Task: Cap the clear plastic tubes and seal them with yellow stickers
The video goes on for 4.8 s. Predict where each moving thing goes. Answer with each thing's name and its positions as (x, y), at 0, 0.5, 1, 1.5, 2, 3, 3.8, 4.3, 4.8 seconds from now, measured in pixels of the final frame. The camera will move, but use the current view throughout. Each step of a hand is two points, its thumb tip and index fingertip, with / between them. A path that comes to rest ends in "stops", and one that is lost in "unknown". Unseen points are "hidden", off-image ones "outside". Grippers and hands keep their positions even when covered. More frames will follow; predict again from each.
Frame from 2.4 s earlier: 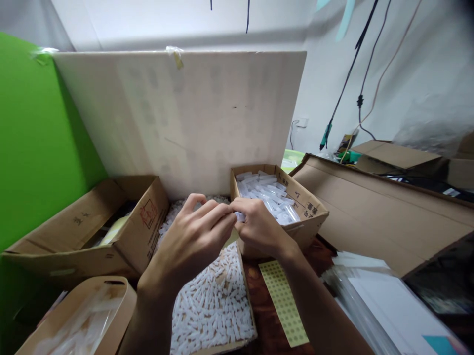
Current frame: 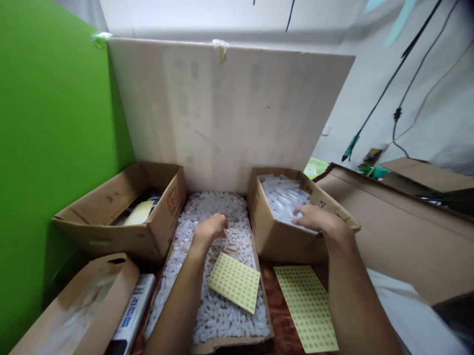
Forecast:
clear plastic tube: hidden (291, 219) (301, 197) (267, 198) (268, 201) (272, 195) (274, 196) (272, 192) (270, 189)
small white cap: hidden hidden (239, 201) (248, 200) (253, 200) (252, 199) (261, 196) (257, 191) (253, 187)
left hand: (231, 232)/(229, 229) (239, 235)/(234, 233) (242, 203)/(236, 205) (243, 203)/(244, 206) (248, 200)/(248, 206) (248, 200)/(249, 197) (268, 196)/(263, 201) unknown
right hand: (290, 213)/(291, 212) (294, 229)/(285, 229) (291, 193)/(290, 195) (270, 198)/(260, 196) (270, 200)/(261, 200) (272, 196)/(263, 194) (278, 190)/(272, 197) unknown

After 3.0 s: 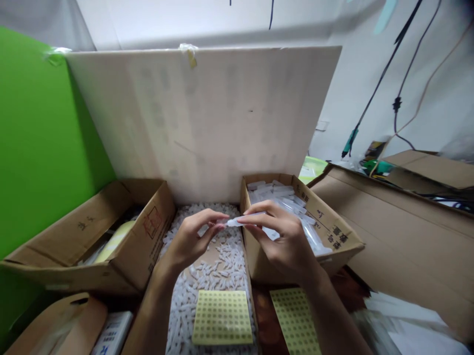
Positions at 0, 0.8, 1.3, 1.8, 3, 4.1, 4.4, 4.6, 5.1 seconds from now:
yellow sticker sheet: (222, 318) (222, 318) (222, 318) (222, 318) (226, 323) (222, 265) (214, 248) (219, 254) (231, 243)
clear plastic tube: (248, 222) (251, 223) (249, 217) (248, 211) (273, 204) (281, 204) (254, 234) (264, 233) (271, 233)
small white cap: (230, 223) (236, 223) (233, 216) (229, 209) (253, 202) (265, 212) hidden hidden hidden
left hand: (225, 225)/(228, 220) (242, 224)/(240, 227) unknown
right hand: (248, 223)/(236, 221) (254, 217)/(250, 222) unknown

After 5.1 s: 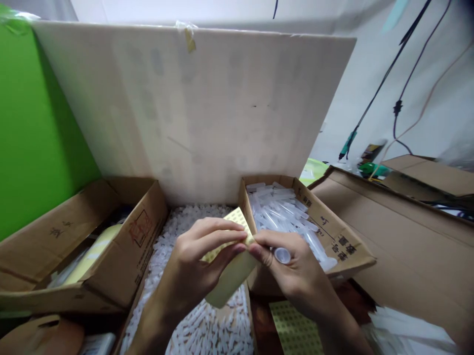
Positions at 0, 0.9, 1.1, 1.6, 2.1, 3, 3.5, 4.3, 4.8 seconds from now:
yellow sticker sheet: (232, 261) (239, 265) (238, 264) (233, 275) (235, 279) (224, 295) (225, 309) (217, 303) (217, 303)
clear plastic tube: (282, 255) (276, 266) (275, 266) (272, 262) (260, 264) (264, 264) (250, 288) hidden hidden
left hand: (241, 246)/(250, 240) (240, 249)/(246, 253) (240, 249)/(245, 253) (238, 253)/(241, 262) (252, 259)/(253, 269) (243, 274)/(243, 252) (236, 291)/(230, 282) (227, 268)/(224, 260) (212, 253)/(209, 254)
right hand: (245, 246)/(242, 260) (263, 260)/(238, 260) (262, 261)/(239, 261) (246, 254)/(240, 265) (242, 256)/(245, 271) (240, 258)/(235, 263) (239, 283)/(215, 267) outside outside

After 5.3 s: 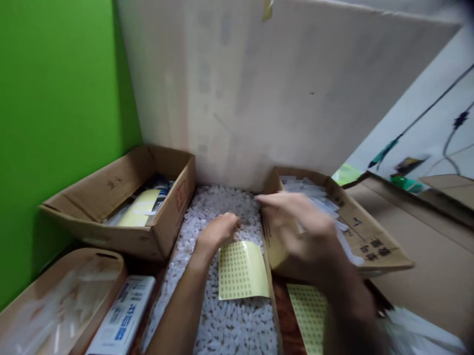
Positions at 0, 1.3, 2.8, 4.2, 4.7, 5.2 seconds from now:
clear plastic tube: hidden (296, 215) (304, 219) hidden (294, 209) (310, 207)
small white cap: hidden (275, 204) (269, 213) hidden (276, 207) (276, 209)
left hand: (244, 222)/(239, 222) (276, 205)/(273, 203) (263, 212)/(261, 208) unknown
right hand: (272, 211)/(258, 202) (292, 217)/(286, 202) (295, 217)/(288, 212) unknown

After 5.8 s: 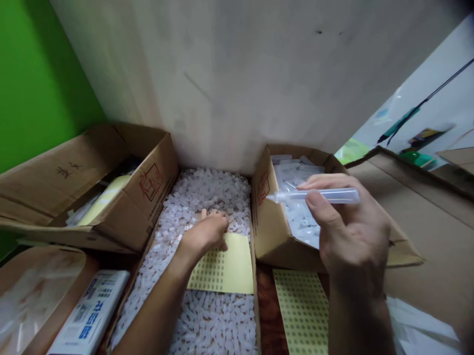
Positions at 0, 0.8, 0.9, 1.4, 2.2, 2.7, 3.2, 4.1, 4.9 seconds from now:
yellow sticker sheet: (223, 266) (251, 280) (251, 246) (263, 239) (267, 237) (265, 244) (263, 227) (260, 228) (223, 222)
clear plastic tube: (322, 196) (285, 246) (298, 231) (303, 222) (301, 227) (301, 226) (282, 225) (279, 227) hidden
left hand: (222, 248)/(221, 240) (261, 245)/(254, 239) (262, 234)/(260, 229) (270, 221)/(278, 221) (265, 219)/(269, 226) (263, 221)/(265, 230) (277, 223)/(276, 236) (278, 223)/(276, 232) (229, 222)/(226, 220)
right hand: (310, 191)/(309, 192) (262, 244)/(267, 262) (267, 235)/(270, 251) (276, 221)/(269, 229) (287, 230)/(276, 236) (280, 228)/(277, 238) (270, 223)/(270, 237) (268, 223)/(265, 236) (244, 266)/(257, 295)

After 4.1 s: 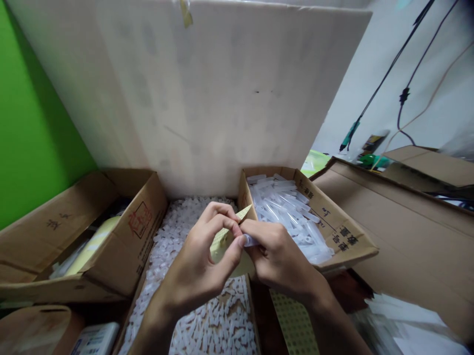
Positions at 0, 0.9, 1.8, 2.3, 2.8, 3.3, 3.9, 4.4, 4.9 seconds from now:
yellow sticker sheet: (233, 245) (211, 247) (200, 266) (194, 257) stops
clear plastic tube: hidden hidden hidden (271, 241) (293, 206) (263, 219) (266, 235) (267, 231) (211, 220)
small white cap: hidden hidden hidden hidden (225, 234) (219, 227) (229, 235) (230, 234) (191, 211)
left hand: (241, 236)/(241, 244) (215, 245)/(212, 244) (201, 250)/(206, 248) (225, 291)/(230, 287) (223, 234)/(224, 236) (217, 231)/(228, 222) (221, 233)/(232, 232) (223, 231)/(239, 225) (195, 209)/(196, 207)
right hand: (241, 239)/(238, 250) (216, 278)/(230, 303) (275, 227)/(279, 234) (275, 247)/(276, 256) (286, 207)/(291, 198) (258, 221)/(263, 220) (253, 233)/(261, 233) (252, 234)/(269, 232) (204, 217)/(208, 216)

